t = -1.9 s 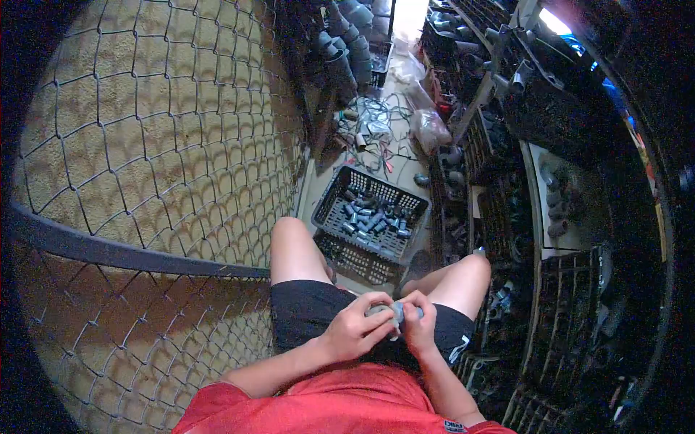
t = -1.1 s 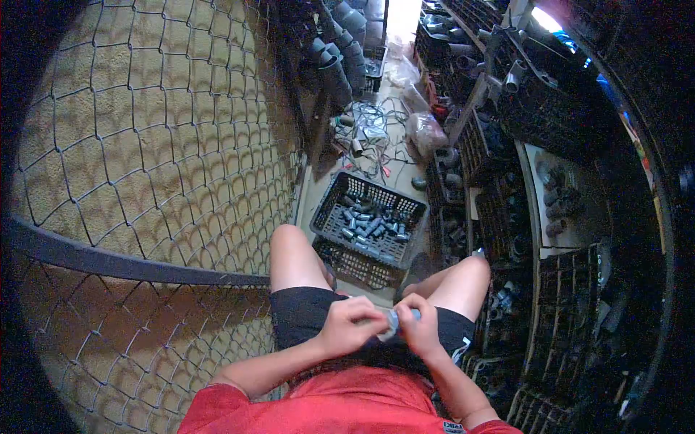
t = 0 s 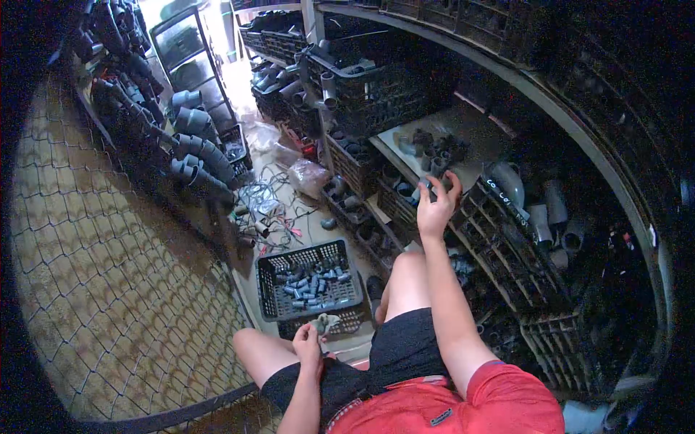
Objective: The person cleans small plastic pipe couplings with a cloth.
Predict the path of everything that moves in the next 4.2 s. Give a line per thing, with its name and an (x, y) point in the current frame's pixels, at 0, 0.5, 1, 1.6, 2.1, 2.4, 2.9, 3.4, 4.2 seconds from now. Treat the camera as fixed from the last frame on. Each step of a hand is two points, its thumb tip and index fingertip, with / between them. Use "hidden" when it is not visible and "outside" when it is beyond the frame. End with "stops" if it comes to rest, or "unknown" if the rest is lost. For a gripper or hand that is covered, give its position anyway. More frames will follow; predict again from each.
green and grey cloth: (327, 323) (326, 324) (326, 323) (327, 324) (325, 324) (289, 307) (248, 263) (259, 264) (335, 316)
small grey pipe coupling: (428, 184) (450, 177) (431, 166) (430, 155) (434, 159) hidden hidden hidden hidden
small grey pipe coupling: hidden hidden hidden hidden hidden hidden hidden (340, 280) (356, 326)
left hand: (313, 325)/(315, 323) (313, 325)/(315, 323) (314, 323)/(316, 323) (315, 323)/(316, 322) (314, 324)/(315, 324) (274, 309)/(279, 305) (237, 261)/(248, 257) (254, 264)/(260, 266) (343, 328)/(343, 317)
right hand: (425, 185)/(433, 178) (432, 175)/(437, 173) (418, 165)/(445, 147) (418, 157)/(442, 138) (421, 159)/(455, 141) (379, 204)/(389, 187) (337, 279)/(337, 276) (339, 287)/(340, 283) (344, 316)/(338, 325)

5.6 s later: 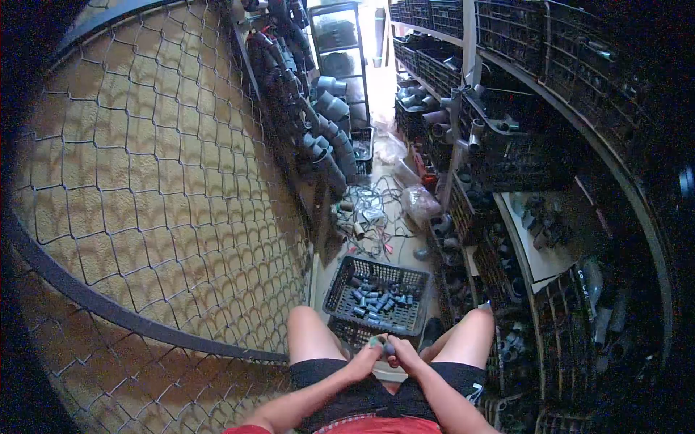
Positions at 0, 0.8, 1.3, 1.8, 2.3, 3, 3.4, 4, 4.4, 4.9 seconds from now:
green and grey cloth: (376, 344) (384, 342) (389, 360) (376, 340) (365, 339) (375, 322) (351, 316) (354, 314) (337, 273) (343, 270)
small grey pipe coupling: (389, 348) (396, 351) (400, 373) (402, 350) (400, 343) (391, 345) (506, 249) hidden hidden hidden
left hand: (385, 347)/(390, 338) (387, 351)/(394, 347) (382, 370)/(390, 361) (385, 352)/(387, 341) (384, 342)/(380, 332) (371, 311)/(382, 321) (348, 307)/(358, 313) (348, 305)/(358, 309) (331, 267)/(341, 270) (336, 264)/(347, 268)
right hand: (390, 338)/(386, 350) (401, 344)/(393, 357) (396, 363)/(392, 378) (398, 350)/(398, 349) (399, 343)/(406, 342) (395, 343)/(390, 338) (505, 257)/(517, 240) (515, 248)/(540, 242) (411, 290)/(410, 287) (396, 327)/(398, 326)

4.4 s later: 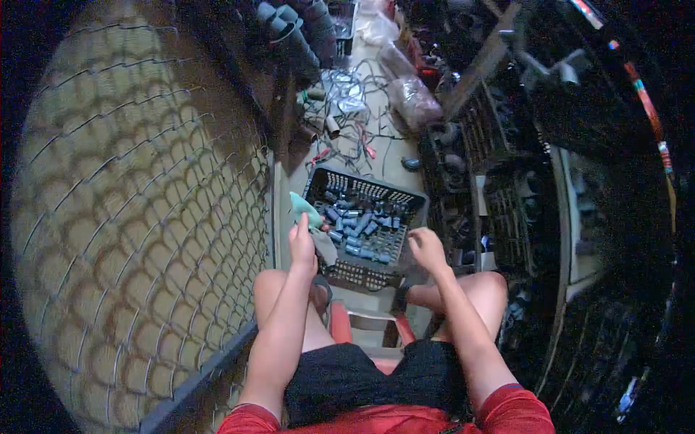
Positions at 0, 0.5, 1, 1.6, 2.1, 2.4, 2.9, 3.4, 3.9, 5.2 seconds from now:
green and grey cloth: (312, 224) (320, 213) (361, 210) (407, 381) (413, 396) (399, 415) (411, 399) (414, 420) (398, 407) (412, 397)
small grey pipe coupling: (383, 258) (383, 258) (384, 246) (420, 350) (432, 379) (420, 405) (440, 400) (420, 398) (434, 401) (434, 381)
left hand: (302, 216)/(317, 218) (309, 204)/(326, 208) (360, 224)/(362, 218) (417, 390)/(418, 363) (413, 411)/(419, 399) (417, 426)/(423, 393) (427, 413)/(434, 392) (413, 429)/(432, 412) (411, 420)/(422, 402) (420, 415)/(414, 395)
right hand: (413, 239)/(412, 235) (379, 258)/(381, 255) (386, 237)/(380, 235) (428, 347)/(427, 336) (434, 380)/(429, 363) (417, 405)/(421, 391) (431, 403)/(430, 389) (419, 386)/(410, 387) (433, 395)/(431, 388) (440, 371)/(437, 362)

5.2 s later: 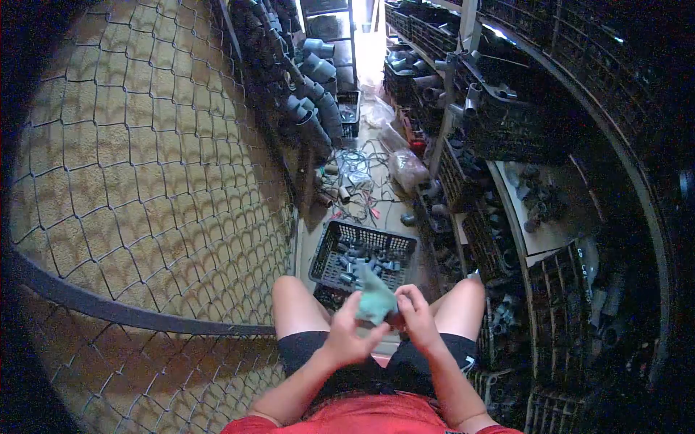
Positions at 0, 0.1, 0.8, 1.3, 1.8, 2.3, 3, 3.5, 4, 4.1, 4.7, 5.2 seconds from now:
green and grey cloth: (374, 298) (384, 311) (351, 306) (376, 311) (344, 321) (355, 323) (360, 323) (333, 245) (326, 230) (325, 230) (345, 232) (378, 288)
small grey pipe coupling: (397, 307) (402, 303) (386, 316) (381, 342) (474, 253) (533, 212) (539, 205) hidden hidden hidden hidden hidden
small grey pipe coupling: hidden hidden hidden hidden hidden (370, 292) (370, 292) (370, 292) (370, 292) (370, 292) (365, 265) (402, 294)
left hand: (384, 323)/(375, 298) (386, 324)/(380, 302) (365, 323)/(363, 308) (385, 319)/(379, 320) (341, 289)/(351, 294) (352, 292)/(359, 298) (357, 293)/(365, 299) (313, 230)/(319, 233) (312, 219)/(315, 223) (313, 223)/(317, 226) (341, 232)/(337, 230) (367, 286)/(370, 275)
right hand: (400, 297)/(399, 295) (398, 299)/(399, 294) (394, 321)/(389, 302) (380, 341)/(379, 338) (469, 264)/(480, 250) (524, 210)/(539, 207) (532, 203)/(551, 197) (432, 236)/(434, 224) (375, 284)/(376, 280) (370, 287)/(371, 282) (367, 264)/(366, 262) (407, 292)/(402, 291)

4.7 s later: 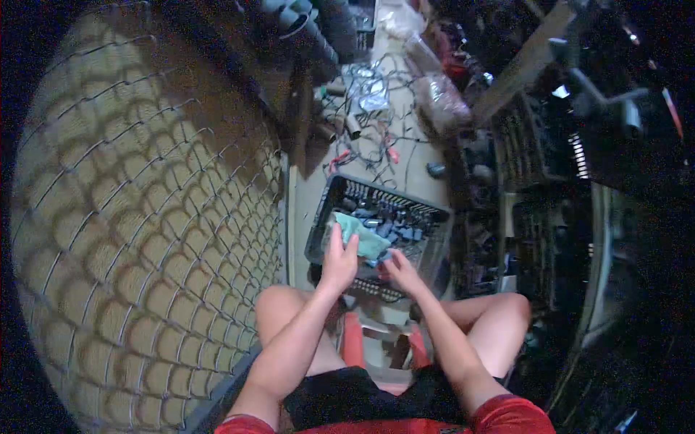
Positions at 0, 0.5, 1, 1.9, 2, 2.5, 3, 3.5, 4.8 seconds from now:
green and grey cloth: (362, 235) (412, 376) outside outside outside outside outside (401, 433) (396, 433)
small grey pipe coupling: (382, 258) (436, 348) (432, 411) (431, 422) outside outside (427, 427) (417, 420) outside
left hand: (356, 239)/(348, 227) (397, 371)/(405, 363) outside outside outside outside outside outside/(398, 432) (410, 433)/(410, 430)
right hand: (386, 262)/(385, 253) (444, 354)/(437, 343) (438, 415)/(422, 409) (431, 432)/(420, 419) outside/(430, 427) outside/(435, 433) outside/(418, 423) (419, 425)/(420, 417) outside

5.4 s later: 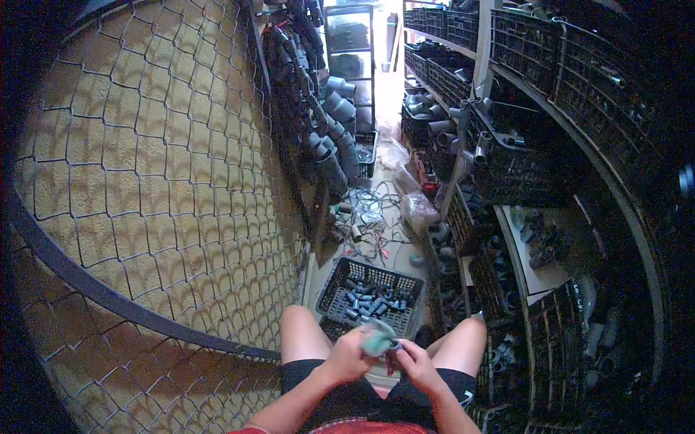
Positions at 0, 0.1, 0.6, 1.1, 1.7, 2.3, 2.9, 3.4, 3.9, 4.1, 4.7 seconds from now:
green and grey cloth: (377, 340) (390, 346) (383, 357) (356, 325) (364, 334) (341, 298) (335, 257) (337, 266) (354, 271) (353, 268) (391, 291)
small grey pipe coupling: (394, 347) (400, 355) (397, 356) (499, 283) (533, 251) hidden hidden hidden hidden hidden hidden
small grey pipe coupling: hidden hidden hidden hidden hidden hidden (366, 314) (364, 313) (375, 304) (379, 300) (400, 281)
left hand: (379, 353)/(386, 337) (384, 357)/(395, 342) (391, 366)/(400, 358) (357, 329)/(357, 319) (366, 334)/(367, 330) (334, 290)/(339, 292) (332, 252)/(324, 249) (338, 263)/(336, 263) (359, 269)/(356, 269) (356, 264)/(353, 266) (390, 294)/(391, 288)
right hand: (406, 345)/(395, 340) (405, 345)/(392, 349) (395, 357)/(389, 358) (497, 286)/(500, 278) (526, 252)/(542, 248) (480, 270)/(503, 259) (381, 319)/(383, 318) (366, 323)/(372, 317) (359, 329)/(363, 323) (353, 329)/(356, 326) (402, 289)/(402, 287)

